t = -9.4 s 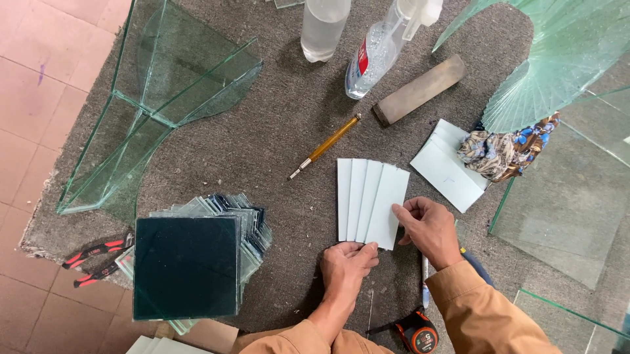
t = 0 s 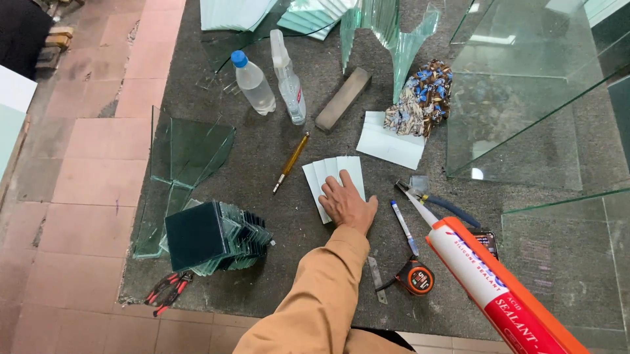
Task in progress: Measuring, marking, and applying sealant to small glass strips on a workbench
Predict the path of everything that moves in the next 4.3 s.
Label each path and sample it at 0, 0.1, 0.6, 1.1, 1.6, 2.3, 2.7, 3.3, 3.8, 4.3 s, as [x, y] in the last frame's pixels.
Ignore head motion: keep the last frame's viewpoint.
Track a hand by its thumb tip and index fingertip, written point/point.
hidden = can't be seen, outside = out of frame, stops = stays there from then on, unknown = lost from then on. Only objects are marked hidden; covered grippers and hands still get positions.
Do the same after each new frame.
fanned stack of white glass strips: [325, 180] [325, 180] [325, 180] [325, 180] [317, 176] [312, 180] [284, 273] [311, 272] [296, 307] [300, 338]
single white glass strip: [351, 177] [351, 175] [363, 183] [350, 241] [345, 246] stops
orange caulking gun with sealant tube: hidden hidden hidden [456, 242] [456, 247] [388, 197] [336, 170] [326, 169] stops
small metal blade: [376, 278] [376, 278] [376, 278] [376, 278] [376, 278] [376, 278] [376, 278] [371, 276] [367, 274] [325, 292]
left hand: [373, 200]/[343, 177] [370, 200]/[342, 176] [377, 210]/[349, 187] [355, 258]/[333, 235] [352, 196]/[309, 162] [323, 190]/[308, 185] [296, 274]/[275, 252] [312, 270]/[304, 256] [301, 302]/[294, 294] [306, 323]/[300, 318]

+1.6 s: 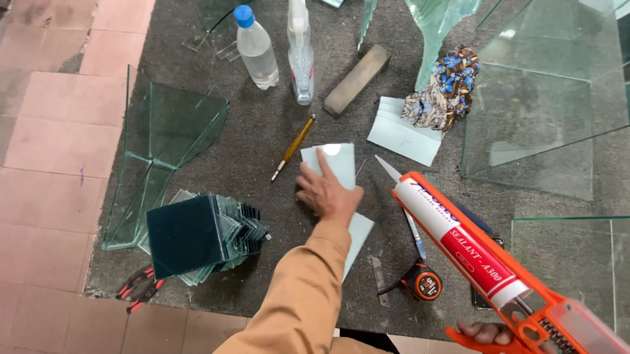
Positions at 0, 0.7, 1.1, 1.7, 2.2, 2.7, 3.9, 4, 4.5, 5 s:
fanned stack of white glass strips: [330, 167] [329, 173] [313, 298] [344, 297] [311, 325] outside [287, 349] stops
orange caulking gun with sealant tube: [472, 254] [414, 199] [351, 161] [337, 158] stops
small metal blade: [379, 281] [379, 281] [379, 281] [373, 277] [369, 273] [328, 294] [306, 290] [307, 287] [309, 280] [313, 292]
left hand: [360, 189]/[316, 149] [332, 183]/[315, 175] [311, 285]/[281, 254] [328, 280]/[314, 259] [307, 309]/[296, 297] [307, 328]/[300, 321] [305, 325]/[290, 318] stops
right hand: [540, 340]/[502, 344] [422, 285]/[428, 243] [381, 194]/[379, 197] [388, 265]/[391, 262] [376, 287]/[385, 280] [338, 307]/[338, 302] [321, 304]/[315, 300] [322, 300]/[316, 296] stops

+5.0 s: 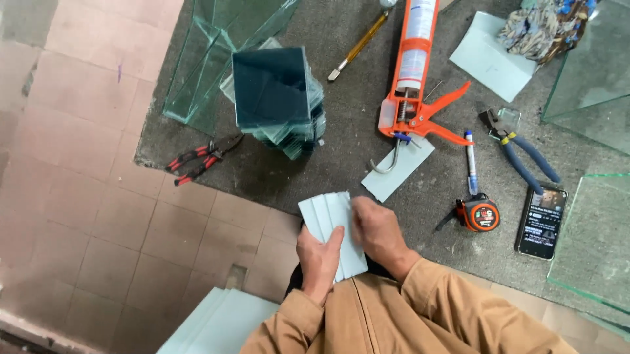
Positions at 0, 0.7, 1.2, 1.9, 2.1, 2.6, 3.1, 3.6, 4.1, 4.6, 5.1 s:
fanned stack of white glass strips: [333, 232] [330, 232] [326, 209] [328, 211] [327, 208] [316, 216] [317, 225] [314, 223] [323, 218] [320, 204] [319, 205]
small metal blade: [351, 204] [348, 195] [341, 190] [347, 189] [347, 190] [348, 192] [364, 194] [382, 196] [382, 230] [363, 234] hidden
left hand: [339, 226]/[327, 220] [339, 228]/[324, 222] [328, 222]/[314, 208] [329, 225]/[316, 209] [329, 223]/[318, 208] [323, 223]/[309, 216] [329, 222]/[311, 213] [325, 212]/[304, 207] [334, 212]/[311, 204] [333, 201]/[306, 194] [332, 200]/[306, 194]
right hand: [358, 209]/[356, 208] [357, 203]/[356, 203] [358, 194]/[358, 200] [361, 193]/[359, 197] [362, 200]/[357, 200] [362, 207]/[360, 207] [348, 206]/[346, 205] [384, 209]/[388, 209] [389, 248]/[390, 243] [375, 248]/[371, 247] [370, 250]/[360, 239]

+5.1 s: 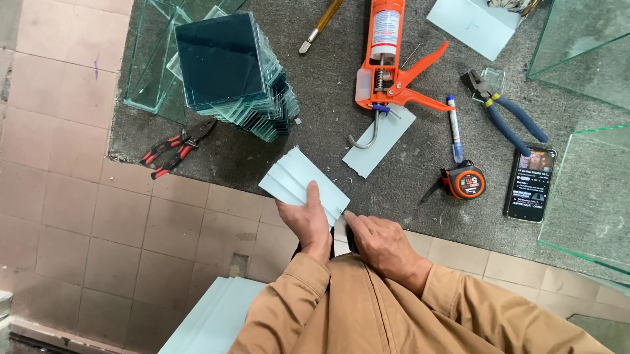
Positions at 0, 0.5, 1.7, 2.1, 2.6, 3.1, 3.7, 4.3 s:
fanned stack of white glass strips: [303, 187] [304, 186] [313, 201] [321, 202] [328, 218] [362, 236] [317, 228] [316, 206]
orange caulking gun with sealant tube: [384, 34] [384, 34] [384, 34] [384, 34] [384, 34] [384, 34] [384, 34] [403, 21]
left hand: [315, 180]/[290, 177] [316, 180]/[290, 178] [329, 192]/[304, 184] [327, 198]/[312, 180] [334, 213]/[319, 197] [371, 236]/[360, 211] [329, 227]/[318, 212] [302, 196]/[294, 181]
right hand: [357, 228]/[346, 218] [363, 220]/[351, 205] [410, 192]/[415, 176] [365, 231]/[383, 247] [416, 212]/[427, 220] [392, 192]/[399, 200] [439, 125]/[448, 133] [418, 98]/[429, 74]

